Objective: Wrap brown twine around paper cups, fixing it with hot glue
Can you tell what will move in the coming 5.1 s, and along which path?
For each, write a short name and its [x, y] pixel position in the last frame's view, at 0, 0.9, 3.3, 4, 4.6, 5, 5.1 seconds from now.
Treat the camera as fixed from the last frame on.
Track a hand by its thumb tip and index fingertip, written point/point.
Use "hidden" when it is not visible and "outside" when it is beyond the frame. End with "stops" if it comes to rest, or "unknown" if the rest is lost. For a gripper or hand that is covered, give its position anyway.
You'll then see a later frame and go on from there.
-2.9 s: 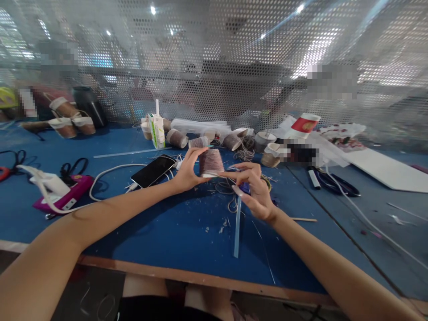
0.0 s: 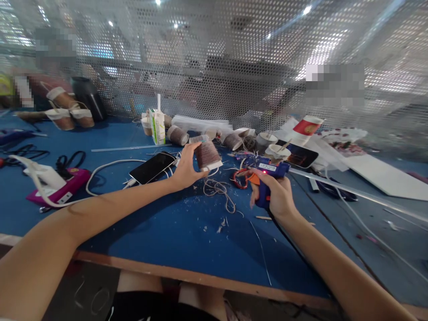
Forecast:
blue hot glue gun: [267, 169] [243, 183] [253, 184] [242, 185] [251, 182] [253, 179] [253, 178]
right hand: [249, 169]/[249, 180] [229, 188]/[235, 193] [237, 188]/[248, 194] [236, 192]/[246, 198] [241, 189]/[250, 194] [242, 186]/[245, 187] [241, 185]/[243, 185]

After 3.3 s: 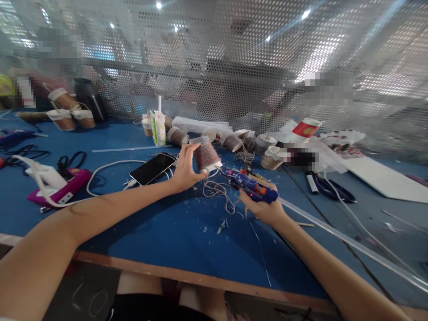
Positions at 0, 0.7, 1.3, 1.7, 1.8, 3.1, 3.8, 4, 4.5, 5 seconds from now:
blue hot glue gun: [253, 185] [243, 186] [250, 184] [253, 181] [253, 180] [244, 188] stops
loose brown twine: [221, 193] [221, 193] [221, 193] [221, 193] [221, 193] [217, 188] [239, 197] stops
right hand: [237, 190]/[247, 195] [235, 193]/[246, 199] [241, 190]/[250, 195] [242, 188]/[245, 188] [240, 186]/[243, 187] [213, 187]/[232, 190] [250, 169]/[266, 175] [251, 167]/[264, 172] [251, 176]/[258, 180] [248, 173]/[251, 184]

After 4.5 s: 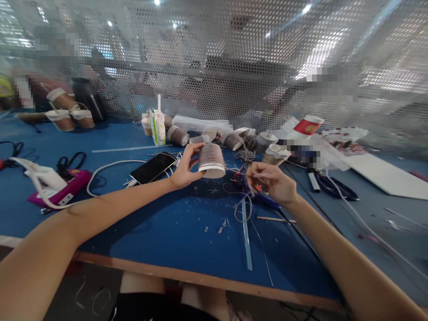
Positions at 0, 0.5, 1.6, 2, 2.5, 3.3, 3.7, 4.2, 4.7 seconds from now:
twine-wrapped paper cup: [212, 160] [206, 154] [211, 163] [212, 163] [215, 162] [215, 162] [215, 162] [215, 161] [221, 167]
loose brown twine: [243, 198] [242, 195] [234, 196] [235, 198] [236, 198] [236, 198] [236, 198] [235, 199] [238, 207]
left hand: [208, 171]/[204, 145] [202, 164]/[195, 141] [211, 176]/[210, 148] [213, 179]/[211, 149] [215, 179]/[210, 146] [212, 179]/[211, 148] [212, 178]/[211, 147] [212, 177]/[209, 148] [215, 191]/[215, 152]
right hand: [253, 175]/[260, 179] [249, 172]/[252, 183] [233, 184]/[234, 195] [238, 183]/[238, 197] [244, 181]/[242, 196] [259, 167]/[257, 182] [253, 179]/[250, 191] [257, 174]/[251, 185] [226, 187]/[240, 158]

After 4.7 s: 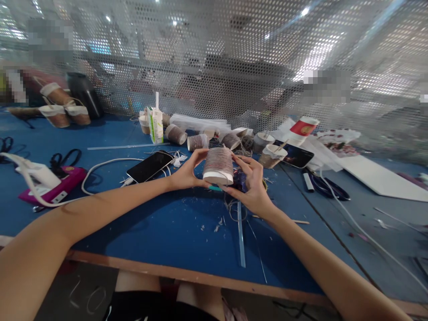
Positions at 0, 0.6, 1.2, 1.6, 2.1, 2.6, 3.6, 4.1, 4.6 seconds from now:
twine-wrapped paper cup: [218, 166] [215, 159] [186, 138] [191, 138] [210, 157] [211, 160] stops
loose brown twine: [235, 206] [235, 201] [230, 159] [213, 191] [218, 191] [218, 192] [222, 195] stops
left hand: [212, 189]/[213, 151] [212, 182]/[206, 146] [194, 150]/[172, 130] [196, 153]/[175, 131] [212, 173]/[205, 141] [211, 177]/[209, 144] stops
right hand: [223, 185]/[237, 157] [232, 180]/[239, 163] [316, 161]/[290, 164] [294, 161]/[288, 160] [216, 183]/[219, 176] [234, 176]/[239, 184] [238, 188]/[236, 187] [251, 175]/[247, 183] [264, 174]/[258, 181]

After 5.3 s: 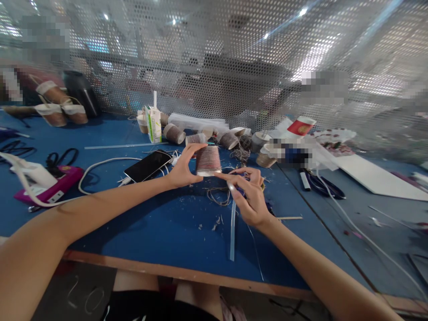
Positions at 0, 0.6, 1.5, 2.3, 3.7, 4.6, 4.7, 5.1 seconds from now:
twine-wrapped paper cup: [208, 160] [216, 166] [202, 147] [198, 148] [204, 155] stops
blue hot glue gun: [241, 188] [241, 188] [241, 188] [260, 165] [240, 183] [250, 178] [251, 177] [254, 176]
left hand: [205, 177]/[208, 147] [209, 190]/[210, 150] [204, 165]/[188, 137] [203, 162]/[188, 135] [203, 168]/[202, 142] [203, 166]/[196, 140] stops
right hand: [230, 188]/[223, 190] [220, 190]/[238, 163] [249, 185]/[255, 168] [250, 170]/[250, 173] [228, 189]/[238, 195] unknown

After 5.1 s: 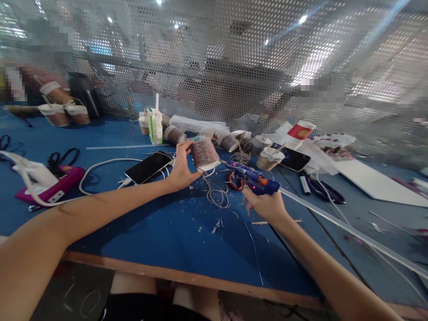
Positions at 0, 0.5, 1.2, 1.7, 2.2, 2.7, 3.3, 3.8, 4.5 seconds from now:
twine-wrapped paper cup: [205, 154] [206, 154] [208, 156] [210, 164] [209, 166] [209, 166] [209, 165] [209, 167] [211, 164]
blue hot glue gun: [254, 179] [243, 185] [238, 185] stops
loose brown twine: [217, 194] [217, 194] [217, 196] [226, 192] [226, 193] [226, 194] [222, 199] stops
left hand: [206, 170]/[194, 142] [208, 172]/[195, 142] [208, 176]/[197, 144] [208, 181]/[205, 149] [207, 181]/[206, 151] [206, 180]/[205, 150] [208, 183]/[207, 151] [209, 184]/[211, 153] [208, 182]/[206, 150]
right hand: [240, 186]/[249, 197] [242, 196]/[252, 185] [232, 181]/[226, 188] [249, 169]/[254, 177] [246, 171]/[255, 172] [244, 171]/[251, 179] [239, 190]/[240, 197] [227, 191]/[228, 200] [254, 171]/[252, 191]

